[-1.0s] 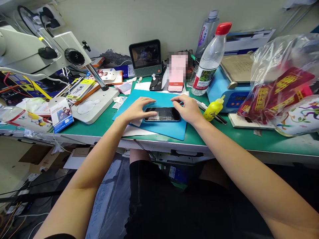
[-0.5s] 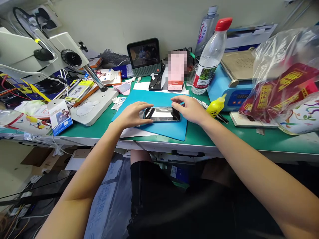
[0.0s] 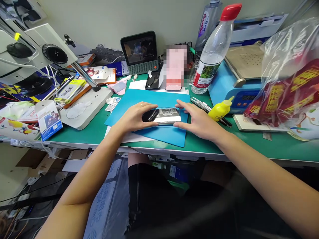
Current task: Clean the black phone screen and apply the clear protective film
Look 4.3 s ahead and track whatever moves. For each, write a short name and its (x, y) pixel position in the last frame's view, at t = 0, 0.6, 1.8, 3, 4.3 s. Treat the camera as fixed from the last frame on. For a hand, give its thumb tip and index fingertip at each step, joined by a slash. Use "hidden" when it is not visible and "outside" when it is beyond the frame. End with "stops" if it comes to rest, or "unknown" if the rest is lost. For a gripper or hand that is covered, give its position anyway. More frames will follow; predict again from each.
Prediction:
left hand: (158, 124)/(159, 107) (151, 125)/(153, 106) (152, 124)/(154, 111) stops
right hand: (174, 124)/(173, 99) (173, 122)/(172, 104) stops

